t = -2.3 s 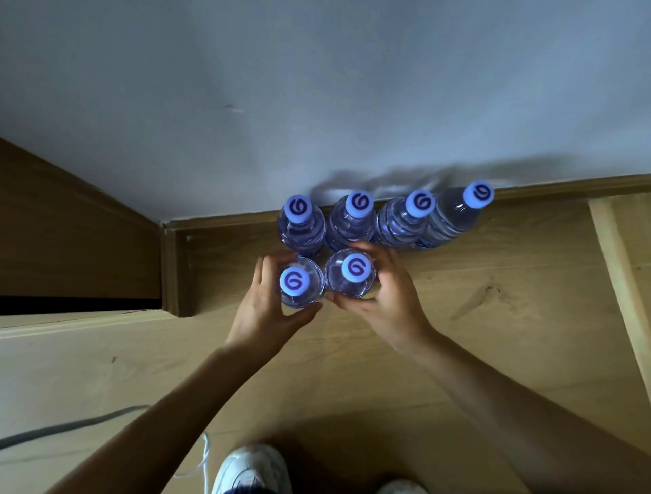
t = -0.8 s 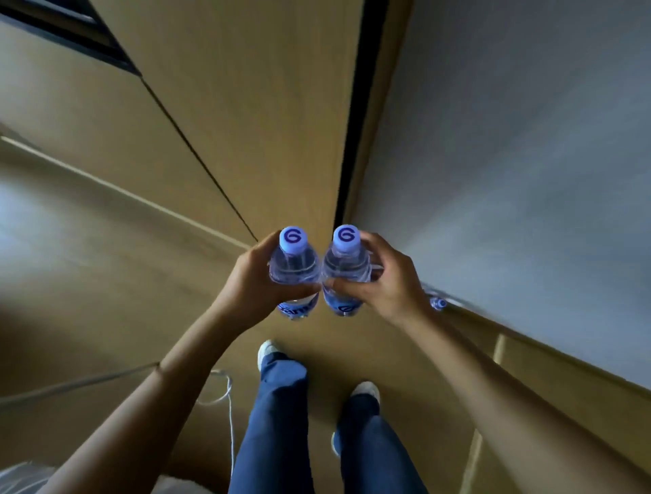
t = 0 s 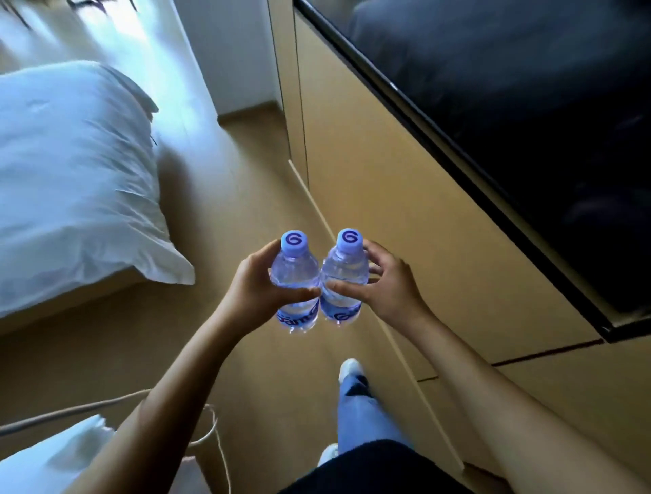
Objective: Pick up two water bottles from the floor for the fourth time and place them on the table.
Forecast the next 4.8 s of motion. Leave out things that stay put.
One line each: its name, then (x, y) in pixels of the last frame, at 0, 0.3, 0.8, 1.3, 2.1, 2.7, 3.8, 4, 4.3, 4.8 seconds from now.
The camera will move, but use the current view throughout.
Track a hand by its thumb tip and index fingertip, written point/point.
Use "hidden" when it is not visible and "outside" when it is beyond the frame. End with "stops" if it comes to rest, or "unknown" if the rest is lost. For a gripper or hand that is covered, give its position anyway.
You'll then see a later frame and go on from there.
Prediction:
clear water bottle with blue cap: (295, 283) (235, 178) (173, 62) (108, 2) outside outside outside outside outside outside
clear water bottle with blue cap: (344, 279) (279, 178) (209, 69) (142, 10) outside outside outside outside outside outside
left hand: (321, 290)/(307, 254) (258, 179)/(241, 156) (190, 64)/(168, 57) (125, 7)/outside outside outside outside outside outside outside
right hand: (331, 286)/(343, 247) (267, 183)/(271, 155) (200, 72)/(200, 53) (133, 10)/outside outside outside outside outside outside outside

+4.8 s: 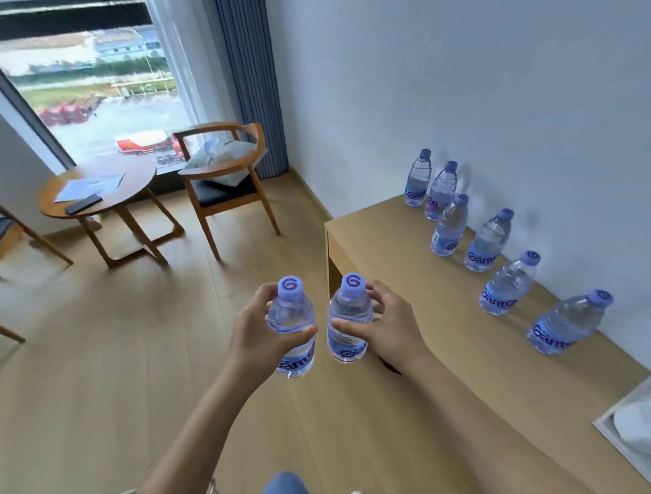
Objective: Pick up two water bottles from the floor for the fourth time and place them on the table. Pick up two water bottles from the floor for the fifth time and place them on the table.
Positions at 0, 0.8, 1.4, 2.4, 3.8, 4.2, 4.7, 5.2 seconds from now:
clear water bottle with blue cap: (292, 328) (343, 184) (385, 189) (378, 189) hidden hidden hidden hidden
clear water bottle with blue cap: (350, 319) (372, 196) (410, 203) (404, 199) hidden hidden hidden hidden
left hand: (313, 331)/(295, 294) (353, 197)/(347, 176) (389, 202)/(388, 184) (368, 206)/(373, 187) outside unknown
right hand: (333, 324)/(347, 286) (363, 200)/(383, 188) (399, 207)/(419, 203) (383, 213)/(419, 220) outside unknown

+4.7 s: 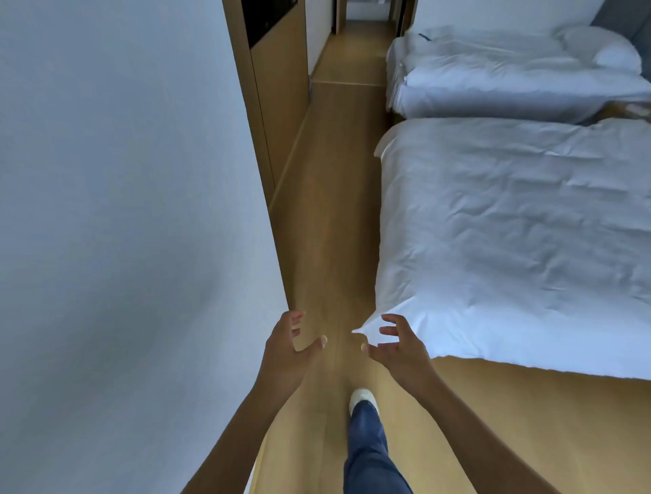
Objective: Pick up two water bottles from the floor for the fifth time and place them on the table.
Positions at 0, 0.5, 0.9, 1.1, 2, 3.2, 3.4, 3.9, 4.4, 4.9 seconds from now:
left hand: (325, 333)/(303, 308) (356, 178)/(339, 170) (348, 130)/(336, 125) (338, 106)/(328, 103) (337, 45)/(330, 45) (338, 12)/(334, 12) (342, 6)/(337, 6) (345, 5)/(340, 6) outside/(338, 0) (334, 2)/(329, 4)
right hand: (363, 342)/(380, 315) (376, 189)/(385, 180) (366, 142)/(375, 137) (353, 117)/(360, 115) (354, 51)/(357, 50) (352, 17)/(356, 17) (354, 10)/(357, 10) (354, 5)/(357, 6) outside outside

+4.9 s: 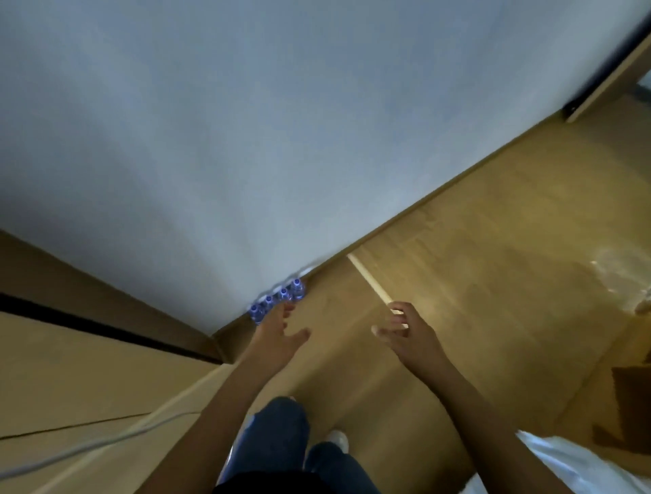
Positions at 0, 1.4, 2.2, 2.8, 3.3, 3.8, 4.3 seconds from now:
clear water bottle with blue cap: (282, 296) (282, 296) (282, 296) (286, 297) (296, 297) (296, 286) (261, 289)
clear water bottle with blue cap: (296, 289) (296, 289) (296, 289) (296, 286) (309, 290) (314, 275) (279, 252)
left hand: (309, 325)/(296, 304) (303, 299)/(289, 297) (293, 295)/(279, 286) (294, 297)/(284, 288) (302, 295)/(294, 289) (307, 281)/(293, 274) (277, 276)/(250, 270)
right hand: (372, 327)/(384, 305) (326, 272)/(325, 263) (303, 291)/(301, 280) (295, 295)/(295, 282) (306, 296)/(304, 287) (313, 285)/(307, 270) (278, 262)/(266, 239)

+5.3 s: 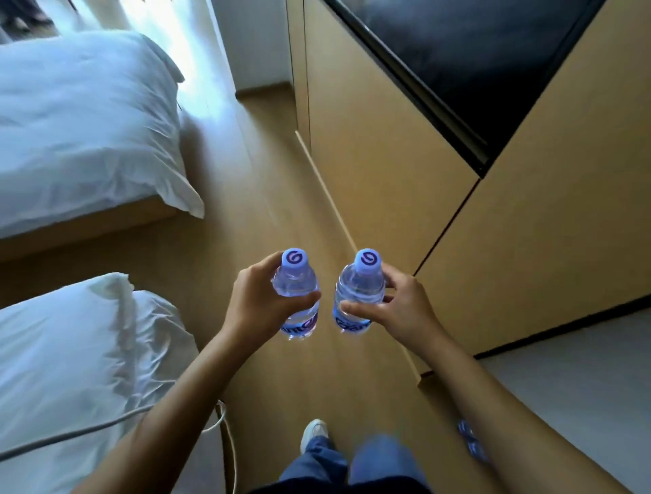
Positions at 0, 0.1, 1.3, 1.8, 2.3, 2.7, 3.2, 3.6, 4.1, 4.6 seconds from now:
clear water bottle with blue cap: (296, 294) (273, 264) outside outside outside outside outside outside outside outside
clear water bottle with blue cap: (359, 292) (328, 253) outside outside outside outside outside outside outside outside
left hand: (318, 295)/(309, 266) (298, 269)/(288, 244) (202, 20)/(192, 9) outside outside outside outside outside outside outside
right hand: (343, 308)/(354, 275) (320, 280)/(331, 248) (217, 31)/(221, 20) outside outside outside outside outside outside outside

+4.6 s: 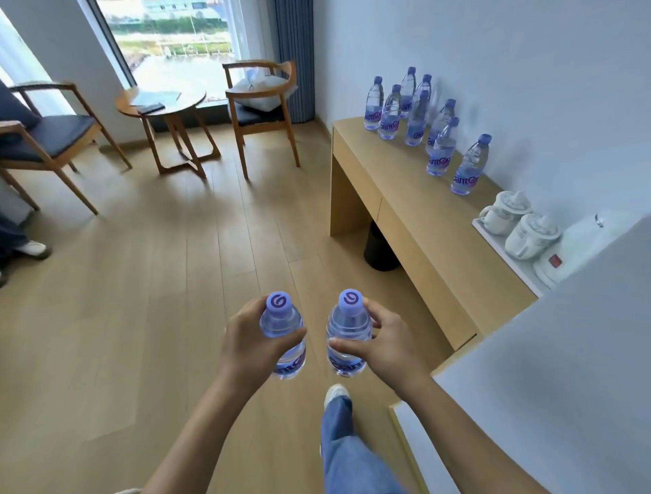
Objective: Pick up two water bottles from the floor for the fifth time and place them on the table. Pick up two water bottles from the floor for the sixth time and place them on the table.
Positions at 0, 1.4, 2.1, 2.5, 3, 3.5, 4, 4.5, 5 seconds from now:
clear water bottle with blue cap: (284, 335) (345, 99) (394, 110) (402, 116) (403, 119) (402, 119) (399, 121) (399, 121) hidden
clear water bottle with blue cap: (349, 333) (365, 111) (417, 119) (424, 124) (424, 129) (423, 129) (421, 127) (421, 127) hidden
left hand: (303, 330)/(291, 315) (352, 95)/(353, 82) (400, 106)/(399, 99) (407, 116)/(407, 104) (408, 120)/(409, 107) (408, 120)/(409, 107) (390, 124)/(392, 115) (382, 164)/(404, 159) (375, 310)/(415, 318)
right hand: (331, 344)/(343, 307) (354, 107)/(368, 99) (408, 118)/(420, 107) (414, 122)/(430, 112) (415, 127)/(431, 117) (414, 124)/(432, 117) (399, 128)/(421, 128) (384, 179)/(400, 197) (357, 337)/(361, 387)

